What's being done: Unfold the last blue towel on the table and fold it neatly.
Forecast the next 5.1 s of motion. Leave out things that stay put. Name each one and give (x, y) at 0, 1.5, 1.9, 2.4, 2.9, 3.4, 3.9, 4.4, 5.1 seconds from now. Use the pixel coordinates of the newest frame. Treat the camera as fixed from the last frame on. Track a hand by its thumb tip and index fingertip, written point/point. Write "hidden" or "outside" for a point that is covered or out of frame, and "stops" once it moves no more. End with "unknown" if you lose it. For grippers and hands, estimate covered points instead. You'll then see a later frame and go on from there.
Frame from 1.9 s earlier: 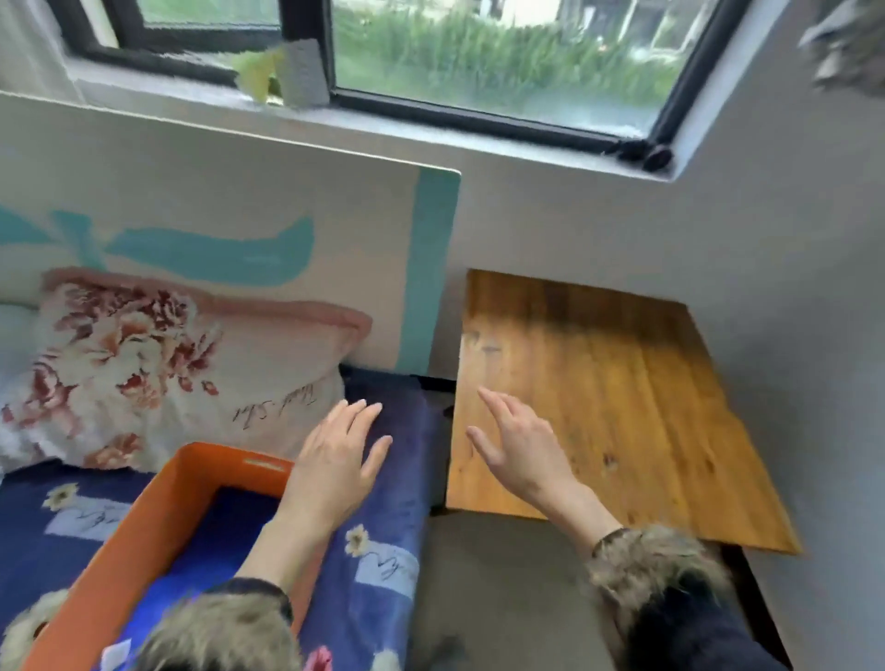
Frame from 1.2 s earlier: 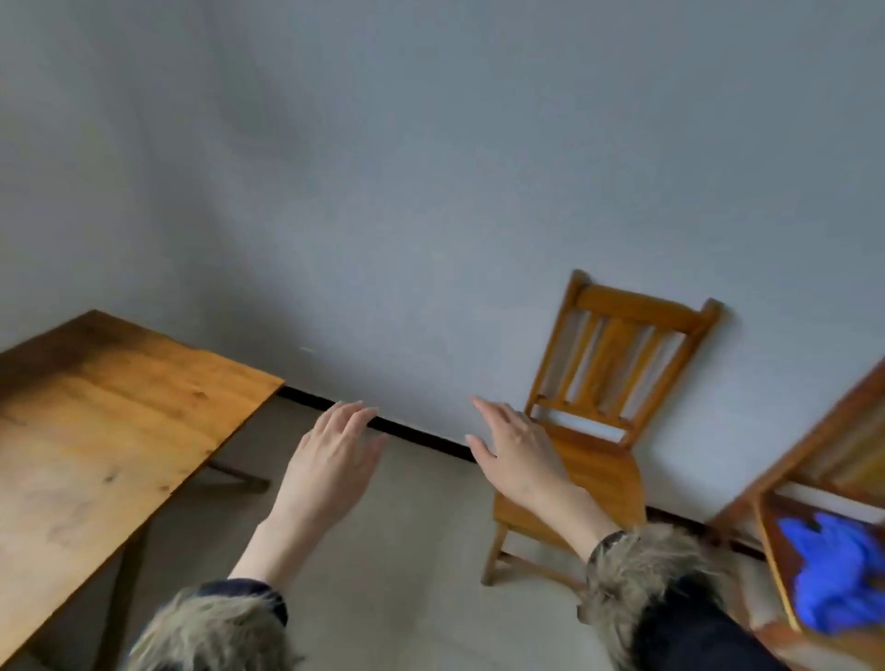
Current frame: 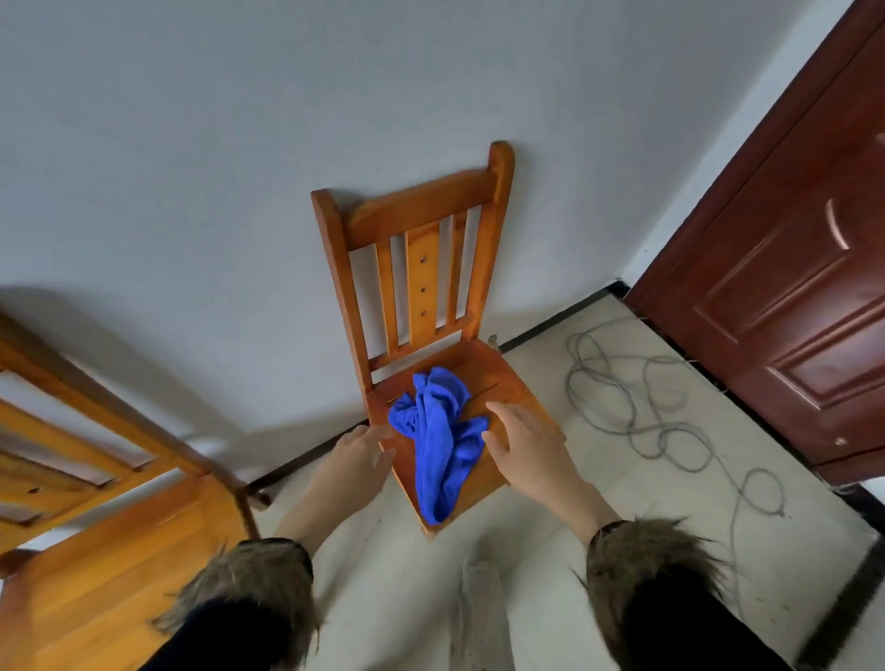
blue towel: (440, 440) (440, 440) (434, 423) (440, 426) (440, 431) (432, 410) (403, 342) (243, 373) hidden
left hand: (390, 445)/(394, 426) (461, 466)/(440, 442) (426, 461)/(425, 454) (405, 417)/(408, 415) (411, 410)/(396, 399) (388, 393)/(390, 391) (337, 319)/(342, 319) (42, 417)/(62, 418) unknown
right hand: (484, 425)/(488, 392) (477, 435)/(459, 422) (458, 439)/(451, 423) (451, 392)/(454, 393) (451, 405)/(454, 398) (471, 367)/(466, 361) (458, 291)/(444, 291) (285, 253)/(280, 264) unknown

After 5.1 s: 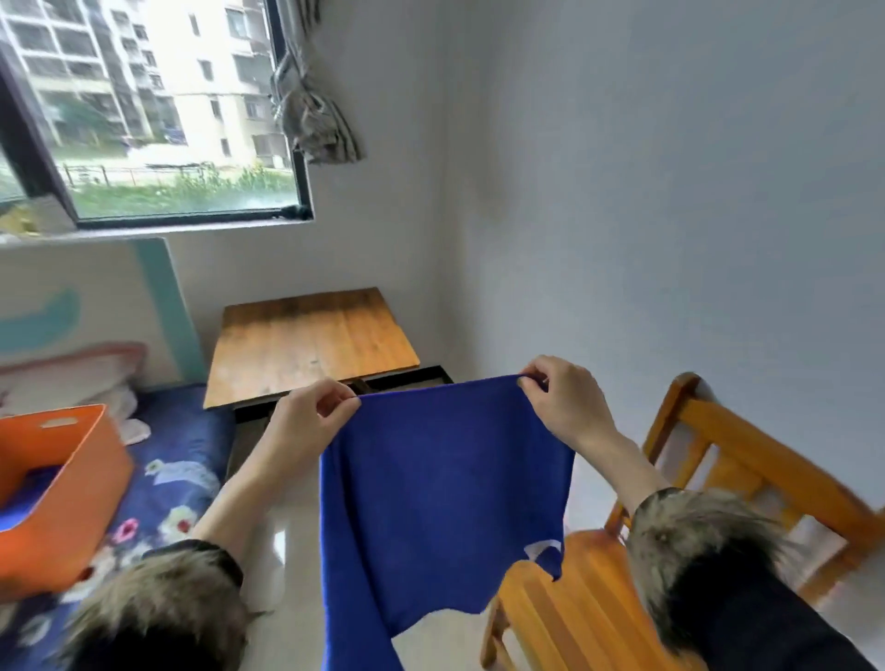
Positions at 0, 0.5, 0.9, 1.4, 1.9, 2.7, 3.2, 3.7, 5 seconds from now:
blue towel: (440, 498) (293, 374) (282, 316) (284, 299) (296, 309) (313, 336) (315, 339) (317, 331) (299, 330)
left hand: (357, 403)/(359, 409) (238, 335)/(238, 333) (237, 285)/(236, 287) (253, 283)/(253, 284) (275, 290)/(275, 294) (297, 350)/(286, 349) (286, 343)/(283, 332) (304, 343)/(301, 340) (225, 333)/(226, 337)
right hand: (526, 374)/(521, 380) (362, 303)/(361, 309) (333, 267)/(332, 272) (325, 270)/(324, 275) (333, 281)/(333, 285) (313, 337)/(319, 331) (327, 336)/(335, 326) (317, 344)/(324, 333) (321, 352)/(333, 338)

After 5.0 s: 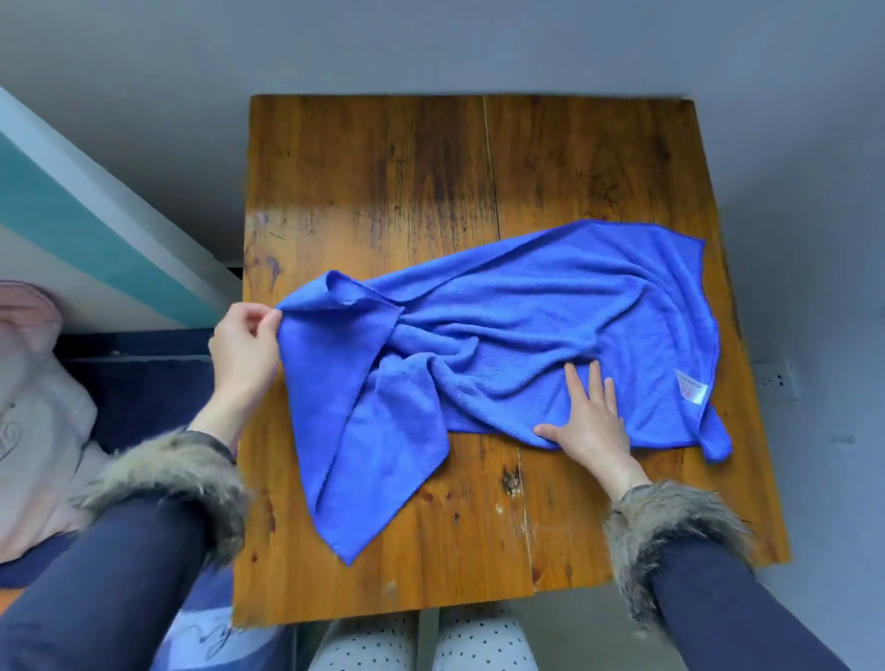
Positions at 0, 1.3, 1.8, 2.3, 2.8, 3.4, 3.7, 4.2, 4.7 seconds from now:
blue towel: (491, 346) (463, 361) (477, 357) (515, 344) (555, 332) (532, 333) (509, 343) (512, 339) (465, 373)
left hand: (271, 313)/(273, 315) (371, 294)/(378, 296) (465, 309)/(463, 281) (542, 296)/(534, 260) (603, 295)/(588, 264) (692, 378)/(674, 371) (683, 359)/(662, 371) (646, 355)/(640, 361) (466, 378)/(458, 405)
right hand: (536, 427)/(570, 362) (468, 277)/(472, 242) (519, 297)/(533, 269) (601, 287)/(618, 249) (726, 266)/(736, 253) (674, 293)/(668, 293) (701, 277)/(701, 242) (684, 229)/(679, 232) (507, 237)/(497, 239)

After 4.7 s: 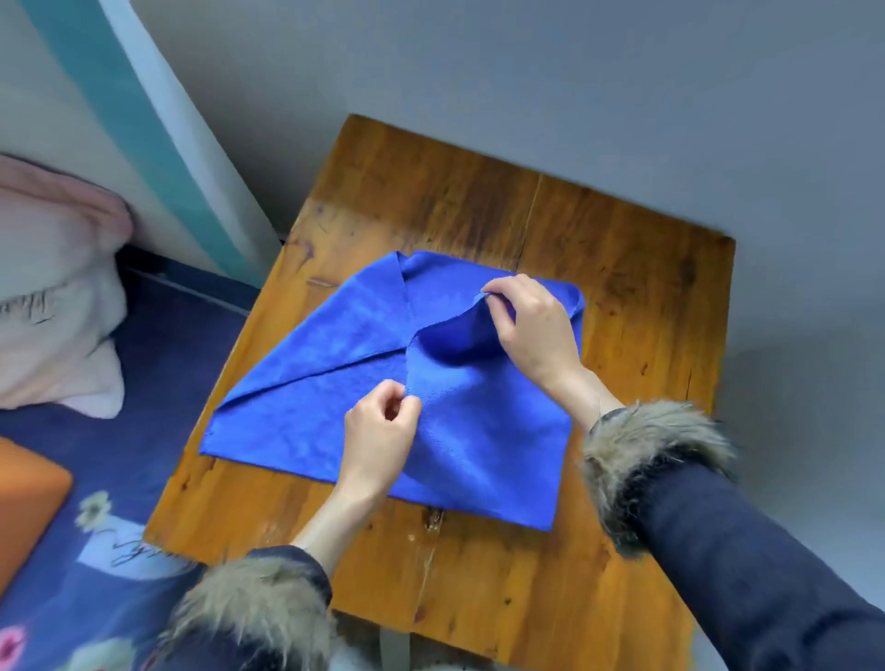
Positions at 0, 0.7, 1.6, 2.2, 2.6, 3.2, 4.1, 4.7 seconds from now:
blue towel: (415, 394) (413, 389) (418, 451) (440, 439) (447, 422) (436, 430) (439, 407) (445, 403)
left hand: (412, 398)/(397, 419) (373, 439)/(347, 373) (387, 376)/(400, 363) (430, 324)/(454, 291) (432, 330)/(441, 313) (343, 399)/(342, 390) (350, 261)/(355, 263) (365, 277)/(358, 274)
right hand: (496, 293)/(488, 293) (468, 353)/(487, 323) (533, 408)/(531, 445) (569, 337)/(546, 333) (547, 323)/(541, 328) (527, 421)/(540, 442) (568, 282)/(566, 285) (546, 284)/(547, 286)

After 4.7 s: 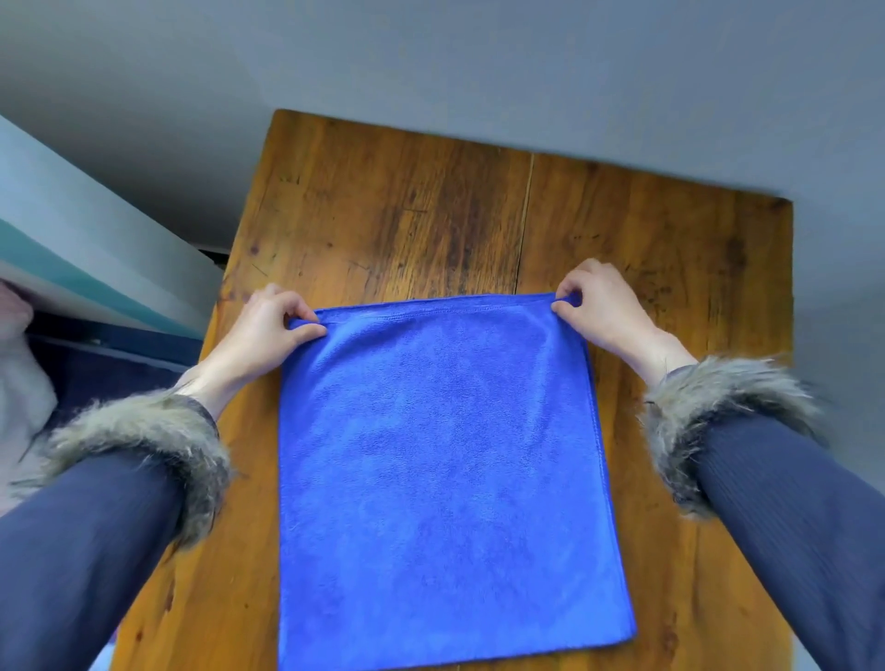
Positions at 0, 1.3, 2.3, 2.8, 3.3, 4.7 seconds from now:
blue towel: (449, 477) hidden hidden (470, 510) (457, 561) (465, 479)

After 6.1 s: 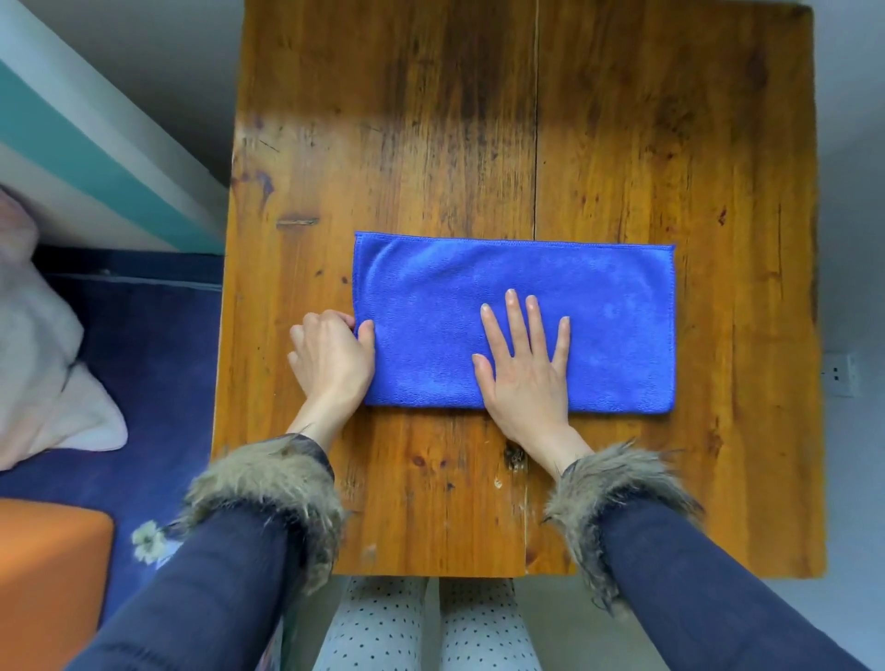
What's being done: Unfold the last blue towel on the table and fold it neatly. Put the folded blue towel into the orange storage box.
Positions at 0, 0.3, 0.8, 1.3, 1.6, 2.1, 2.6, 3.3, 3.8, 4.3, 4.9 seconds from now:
blue towel: (513, 324) (512, 324) (527, 325) (606, 315) (587, 324) (598, 327) (598, 327) (593, 326) (591, 333) (494, 422) outside
left hand: (362, 317)/(347, 321) (364, 317)/(351, 315) (398, 325)/(396, 290) (642, 310)/(648, 279) (648, 325)/(646, 294) (623, 329)/(630, 302) (588, 328)/(585, 277) (532, 304)/(503, 292) (531, 322)/(517, 318) (394, 430)/(387, 419) outside
right hand: (479, 355)/(490, 307) (480, 356)/(492, 309) (483, 351)/(486, 305) (687, 360)/(675, 349) (682, 367)/(660, 350) (683, 338)/(673, 327) (616, 313)/(632, 264) (654, 315)/(660, 305) (638, 314)/(640, 326) (565, 365)/(553, 350) outside

